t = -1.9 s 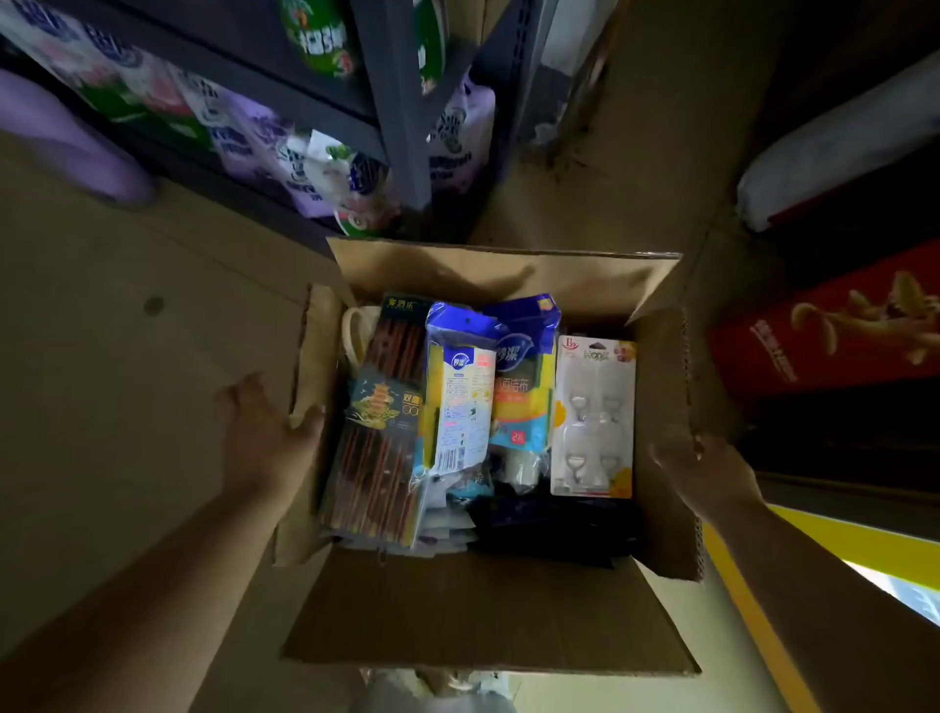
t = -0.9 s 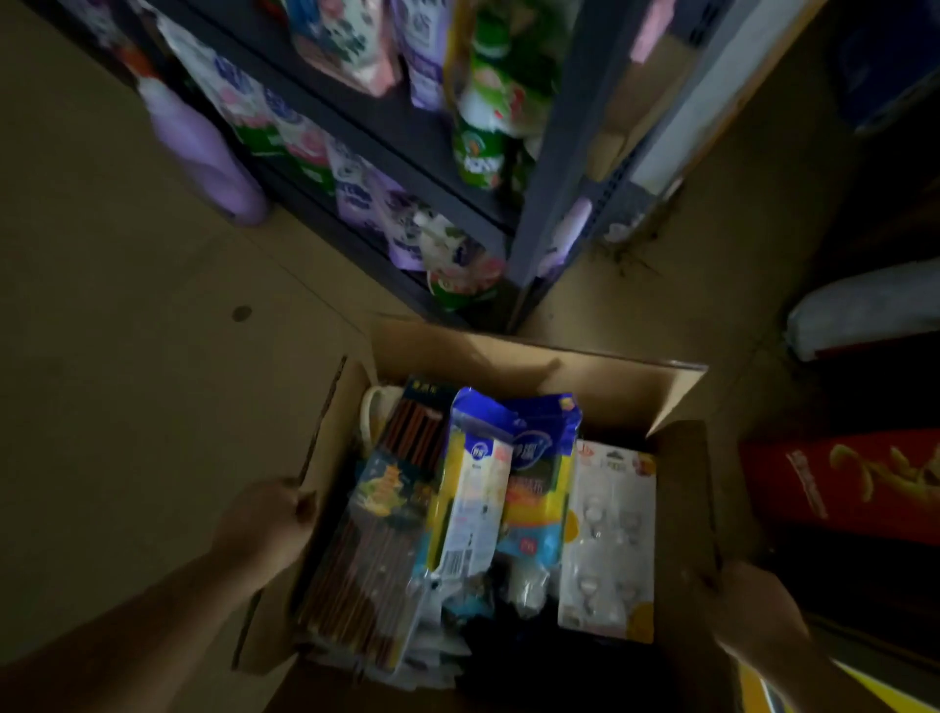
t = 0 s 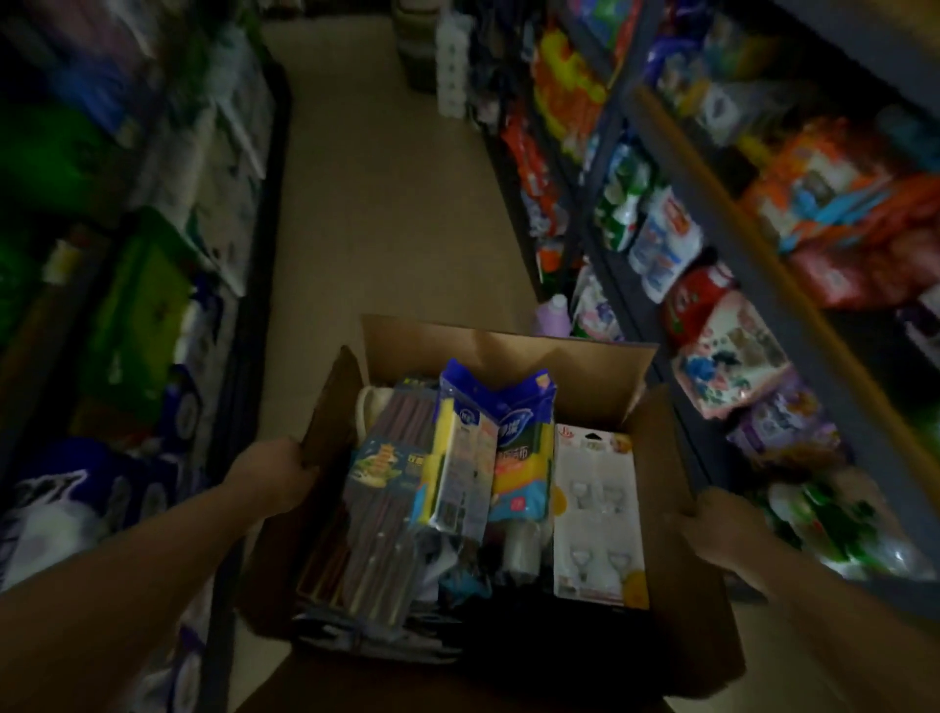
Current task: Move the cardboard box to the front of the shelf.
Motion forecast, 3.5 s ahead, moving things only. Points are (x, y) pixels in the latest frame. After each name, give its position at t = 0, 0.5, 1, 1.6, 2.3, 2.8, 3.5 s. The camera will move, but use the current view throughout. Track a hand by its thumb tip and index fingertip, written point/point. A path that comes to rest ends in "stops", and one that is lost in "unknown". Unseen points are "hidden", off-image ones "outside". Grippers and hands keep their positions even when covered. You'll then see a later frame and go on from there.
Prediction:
open cardboard box: (492, 522) (434, 296) (397, 132) (349, 28) outside outside outside
left hand: (317, 463)/(292, 486) (291, 287)/(272, 289) (280, 134)/(267, 140) (260, 19)/(251, 22) outside outside outside
right hand: (669, 512)/(691, 535) (569, 280)/(583, 287) (493, 111)/(501, 105) (431, 25)/(441, 23) outside outside outside

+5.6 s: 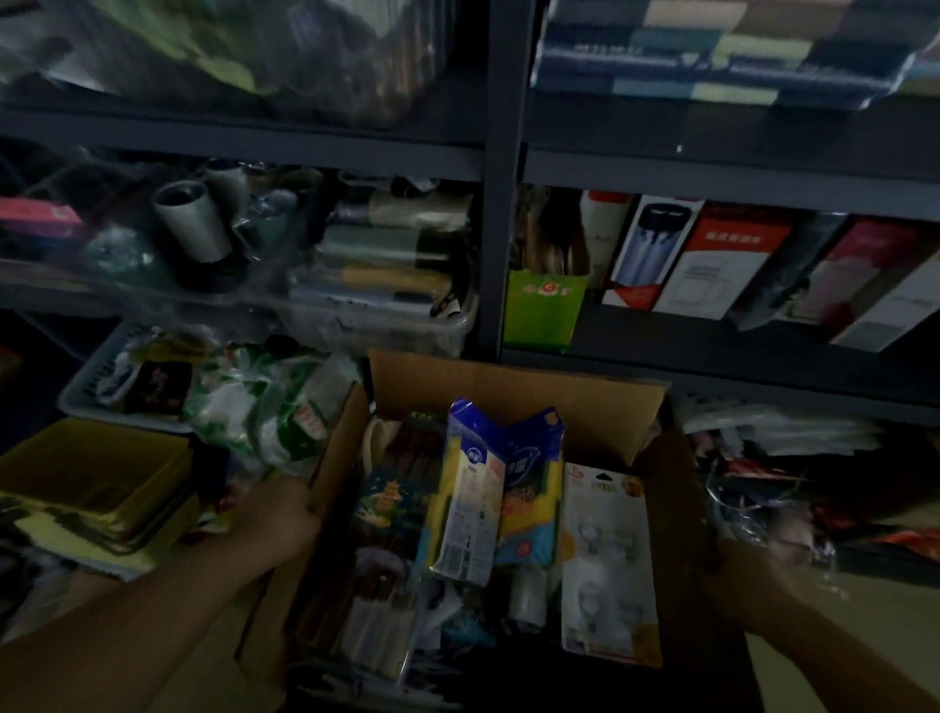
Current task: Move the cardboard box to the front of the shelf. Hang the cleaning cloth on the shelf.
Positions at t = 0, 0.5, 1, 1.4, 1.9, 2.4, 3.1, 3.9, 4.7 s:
open cardboard box: (499, 537) (484, 534) (479, 559) (474, 569) (477, 562) (477, 562) (477, 562) (477, 562) hidden
blue and yellow cleaning cloth pack: (530, 490) (530, 490) (530, 490) (530, 490) (530, 490) (521, 501) (448, 335) (152, 149) outside
blue and yellow cleaning cloth pack: (468, 494) (468, 494) (468, 494) (468, 494) (468, 494) (452, 510) (221, 342) outside outside
left hand: (321, 502)/(302, 520) (321, 495)/(299, 518) (318, 511)/(300, 540) (325, 511)/(319, 488) (392, 495)/(389, 469) (445, 528)/(432, 502) (208, 359)/(186, 319) outside outside

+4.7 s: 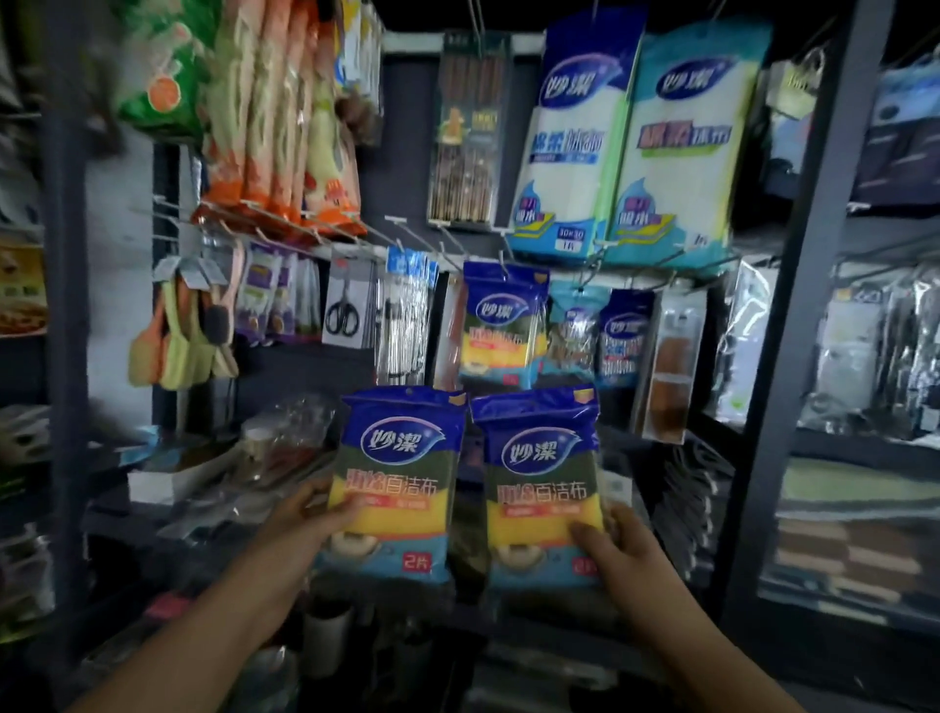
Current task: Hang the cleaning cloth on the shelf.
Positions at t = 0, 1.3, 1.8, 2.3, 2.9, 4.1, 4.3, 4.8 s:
blue and yellow cleaning cloth pack: (539, 492) (487, 314) (496, 323) (496, 321) hidden hidden hidden hidden
blue and yellow cleaning cloth pack: (394, 485) (357, 386) (379, 395) (400, 403) (485, 333) (491, 329) (510, 314) (510, 314)
left hand: (373, 502)/(363, 483) (338, 395)/(342, 391) unknown
right hand: (568, 525)/(572, 511) (509, 322)/(526, 290) (513, 358)/(529, 310) (513, 361)/(540, 333) (502, 311)/(511, 307) (511, 325)/(541, 313) (563, 432)/(567, 416) outside

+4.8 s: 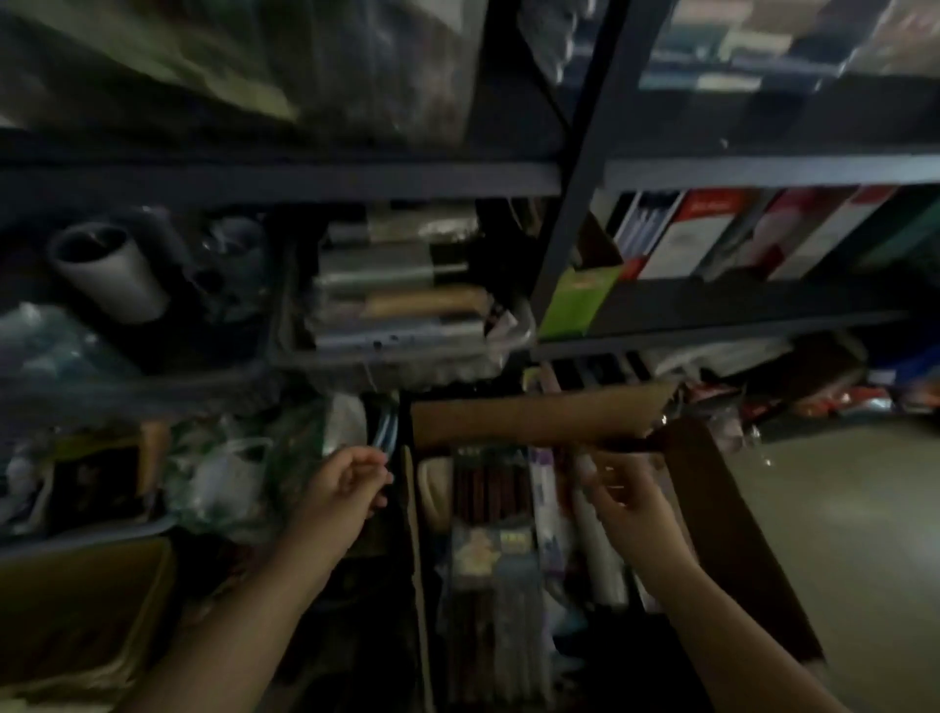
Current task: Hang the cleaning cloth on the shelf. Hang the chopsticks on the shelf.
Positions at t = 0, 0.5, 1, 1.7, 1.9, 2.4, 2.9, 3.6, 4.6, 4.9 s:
pack of brown chopsticks: (493, 566) (501, 563) (497, 574) (476, 486) (393, 433) (223, 254) hidden hidden hidden hidden
left hand: (379, 465)/(390, 462) (487, 544)/(461, 525) (482, 566)/(466, 556) (473, 505)/(439, 443) (376, 418)/(351, 363) outside unknown
right hand: (586, 476)/(588, 466) (520, 572)/(529, 570) (511, 588)/(511, 579) (519, 517)/(508, 456) (426, 435)/(435, 386) (302, 280)/(316, 227) unknown

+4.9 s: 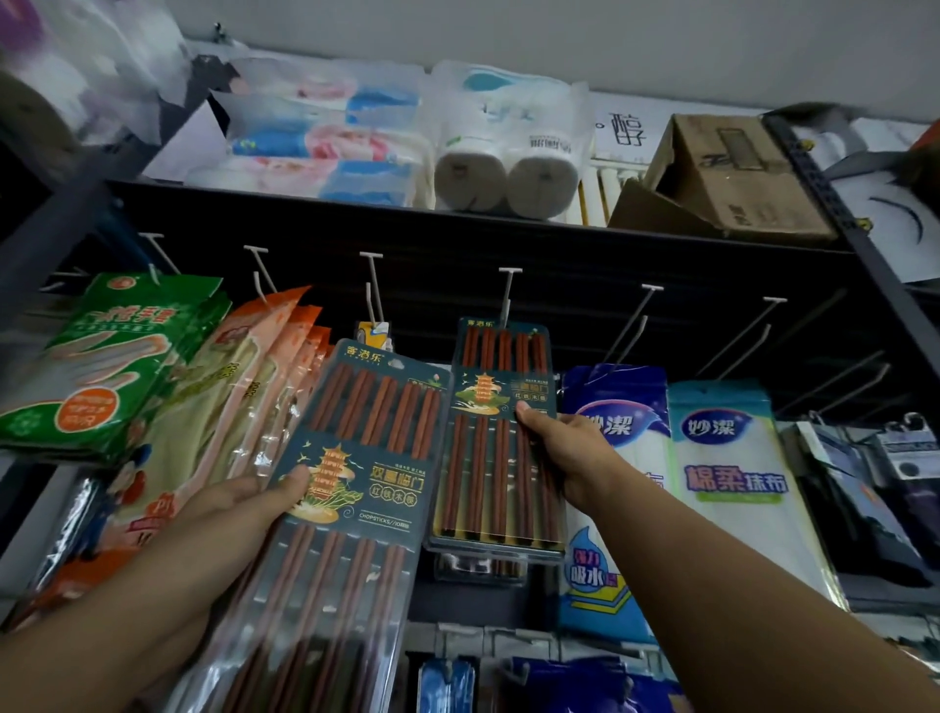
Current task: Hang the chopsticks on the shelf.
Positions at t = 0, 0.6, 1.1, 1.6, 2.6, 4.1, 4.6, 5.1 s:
pack of brown chopsticks: (499, 438) (494, 469) (494, 468) (532, 432) (532, 432) hidden hidden hidden
pack of brown chopsticks: (335, 529) (325, 540) (358, 550) (447, 511) (502, 442) (490, 469) (505, 479) hidden
left hand: (329, 448)/(323, 487) (301, 479)/(297, 505) (350, 480)/(344, 510) (422, 429)/(420, 458) (379, 515)/(380, 525) (381, 553)/(380, 561) (378, 538)/(388, 538) unknown
right hand: (512, 408)/(516, 424) (493, 441)/(518, 458) (504, 508)/(526, 518) (488, 523)/(467, 532) (528, 445)/(524, 453) (512, 509)/(519, 517) (613, 488)/(610, 474) unknown

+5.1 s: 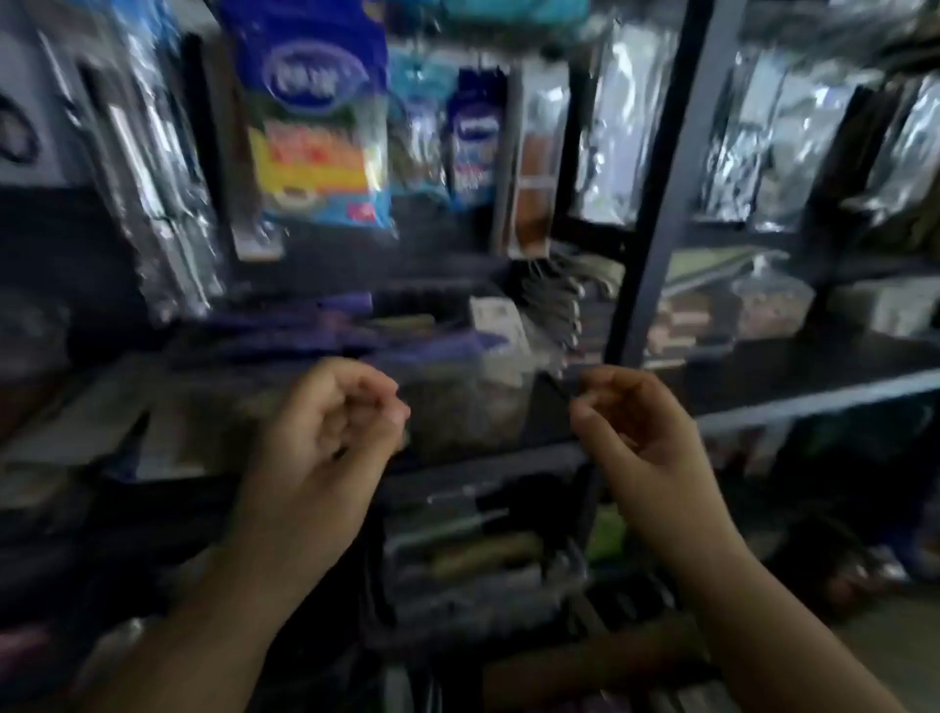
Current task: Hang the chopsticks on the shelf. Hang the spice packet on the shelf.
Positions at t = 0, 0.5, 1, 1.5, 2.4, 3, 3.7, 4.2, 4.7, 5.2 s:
left hand: (412, 398)/(416, 389) outside outside outside outside outside outside outside outside outside
right hand: (569, 413)/(577, 388) outside outside outside outside outside outside outside outside outside

